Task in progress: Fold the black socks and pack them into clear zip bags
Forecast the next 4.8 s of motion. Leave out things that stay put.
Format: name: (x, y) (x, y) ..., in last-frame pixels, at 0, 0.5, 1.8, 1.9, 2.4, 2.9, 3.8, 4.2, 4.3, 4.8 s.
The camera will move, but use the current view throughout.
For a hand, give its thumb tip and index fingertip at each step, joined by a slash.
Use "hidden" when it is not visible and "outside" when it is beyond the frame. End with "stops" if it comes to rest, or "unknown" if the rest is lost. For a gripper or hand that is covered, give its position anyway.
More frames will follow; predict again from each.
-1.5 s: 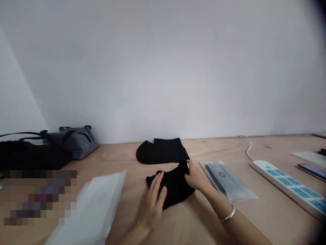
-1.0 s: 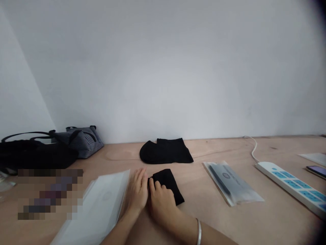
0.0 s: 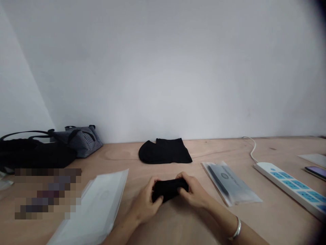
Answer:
black fabric sock: (170, 189) (170, 195) (179, 183) (179, 182) (175, 184) (177, 196) (165, 218) (168, 215) (166, 211) (166, 200)
frosted zip bag with logo: (96, 206) (96, 206) (131, 204) (143, 205) (149, 201) (150, 201) (160, 190) (162, 188) (160, 186) (163, 185)
left hand: (162, 196)/(164, 183) (161, 189)/(165, 177) (146, 182)/(145, 187) (157, 186)/(159, 191) (164, 190)/(169, 191) (163, 188)/(168, 189) (171, 200)/(177, 198) (164, 238)/(170, 201) (165, 232)/(171, 199) (158, 213)/(168, 197)
right hand: (182, 190)/(177, 183) (176, 191)/(170, 182) (177, 201)/(172, 179) (179, 197)/(173, 179) (176, 198)/(172, 182) (173, 201)/(166, 184) (168, 229)/(173, 204) (181, 238)/(169, 201) (177, 227)/(170, 199) (180, 206)/(172, 195)

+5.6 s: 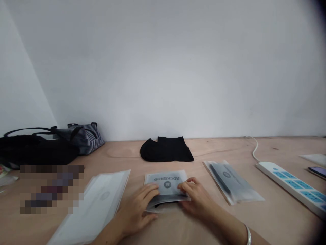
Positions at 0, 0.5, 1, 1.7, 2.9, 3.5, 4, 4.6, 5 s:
black fabric sock: (168, 191) (168, 189) (168, 188) (171, 192) (231, 179) hidden hidden hidden hidden
frosted zip bag with logo: (167, 188) (168, 187) (168, 186) (171, 189) (231, 179) stops
black fabric sock: (168, 150) (168, 150) (168, 150) (168, 150) (168, 150) (166, 149) (167, 148) (169, 195) (170, 201)
left hand: (152, 212)/(160, 196) (139, 202)/(142, 210) (140, 196)/(145, 202) (164, 208)/(166, 185) (137, 193)/(134, 180) (153, 164)/(152, 160) (154, 162)/(153, 157) (148, 218)/(152, 212) (164, 214)/(162, 191)
right hand: (184, 201)/(178, 193) (141, 207)/(143, 208) (189, 203)/(189, 208) (176, 219)/(167, 187) (199, 171)/(196, 166) (181, 160)/(182, 158) (186, 155)/(183, 154) (204, 216)/(204, 210) (180, 206)/(175, 185)

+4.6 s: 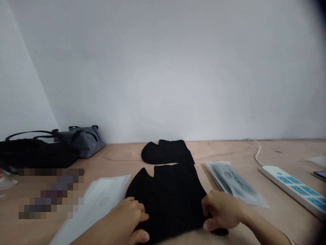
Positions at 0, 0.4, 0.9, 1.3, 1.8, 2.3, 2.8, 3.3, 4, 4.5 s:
black fabric sock: (171, 202) (172, 209) (171, 211) (178, 225) (170, 200) (171, 200) (171, 199) (180, 196) (172, 199) (167, 198)
left hand: (149, 226)/(153, 219) (165, 222)/(163, 196) outside (139, 214)/(141, 221) (151, 177)/(152, 176) (160, 196)/(159, 181) (135, 202)/(141, 185) (171, 198)/(170, 182) (162, 220)/(151, 190) (165, 223)/(152, 183)
right hand: (206, 224)/(206, 217) (181, 212)/(176, 190) (212, 244)/(206, 233) (224, 225)/(209, 215) (193, 181)/(187, 173) (174, 204)/(174, 187) (149, 209)/(154, 187) (192, 186)/(190, 178) (176, 176)/(176, 159) (170, 225)/(153, 193)

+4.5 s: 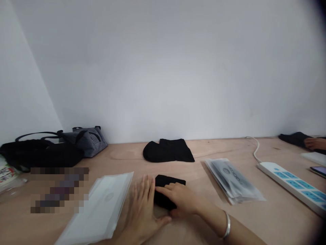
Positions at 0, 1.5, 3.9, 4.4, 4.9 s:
black fabric sock: (169, 191) (176, 200) (180, 189) (183, 181) (182, 188)
frosted zip bag with logo: (100, 208) (100, 208) hidden (143, 204) (155, 208)
left hand: (167, 216)/(154, 179) (173, 203)/(166, 183) unknown
right hand: (171, 217)/(155, 188) (179, 192)/(173, 182) (173, 211)/(171, 184) (179, 190)/(176, 176) unknown

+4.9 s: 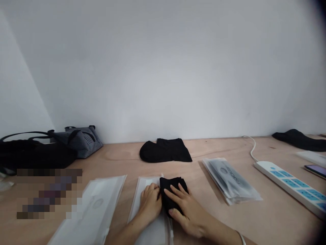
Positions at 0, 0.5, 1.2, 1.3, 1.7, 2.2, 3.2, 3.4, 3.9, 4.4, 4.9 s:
black fabric sock: (178, 189) (176, 198) (178, 209) (174, 218) (174, 223) (170, 209) (167, 199) (168, 200) (167, 196) (168, 193) (170, 194)
frosted zip bag with logo: (150, 211) (150, 212) (146, 207) (148, 204) (162, 193) (162, 189) (165, 191) (165, 192) (166, 194) (168, 191) (170, 194)
left hand: (159, 193)/(162, 196) (161, 195)/(163, 198) (167, 187)/(170, 194) (170, 193)/(173, 198) (171, 234)/(175, 211) (166, 226)/(172, 202) (159, 208)/(164, 201) (157, 215)/(167, 203) (146, 220)/(158, 198) (143, 211)/(147, 216) (144, 216)/(148, 214)

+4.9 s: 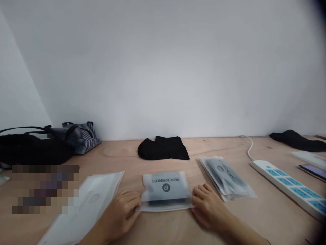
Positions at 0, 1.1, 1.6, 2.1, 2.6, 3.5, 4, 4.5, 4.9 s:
black fabric sock: (166, 191) (168, 181) (225, 173) hidden hidden hidden hidden hidden hidden
frosted zip bag with logo: (166, 190) (168, 179) (225, 173) (223, 168) stops
black fabric sock: (164, 148) (164, 148) (164, 148) (164, 148) (163, 147) (163, 186) (164, 197) (164, 205) (163, 187)
left hand: (140, 211)/(144, 209) (138, 179)/(145, 172) (155, 187)/(155, 181) (153, 167)/(154, 163) (150, 162)/(150, 157) (152, 205)/(155, 187) outside/(150, 217) (122, 218)/(125, 224) (139, 170)/(141, 171)
right hand: (194, 210)/(194, 208) (172, 191)/(157, 184) (210, 172)/(206, 162) (181, 163)/(177, 162) (183, 157)/(181, 158) (176, 193)/(173, 179) (195, 239)/(185, 217) (221, 215)/(200, 210) (191, 170)/(185, 167)

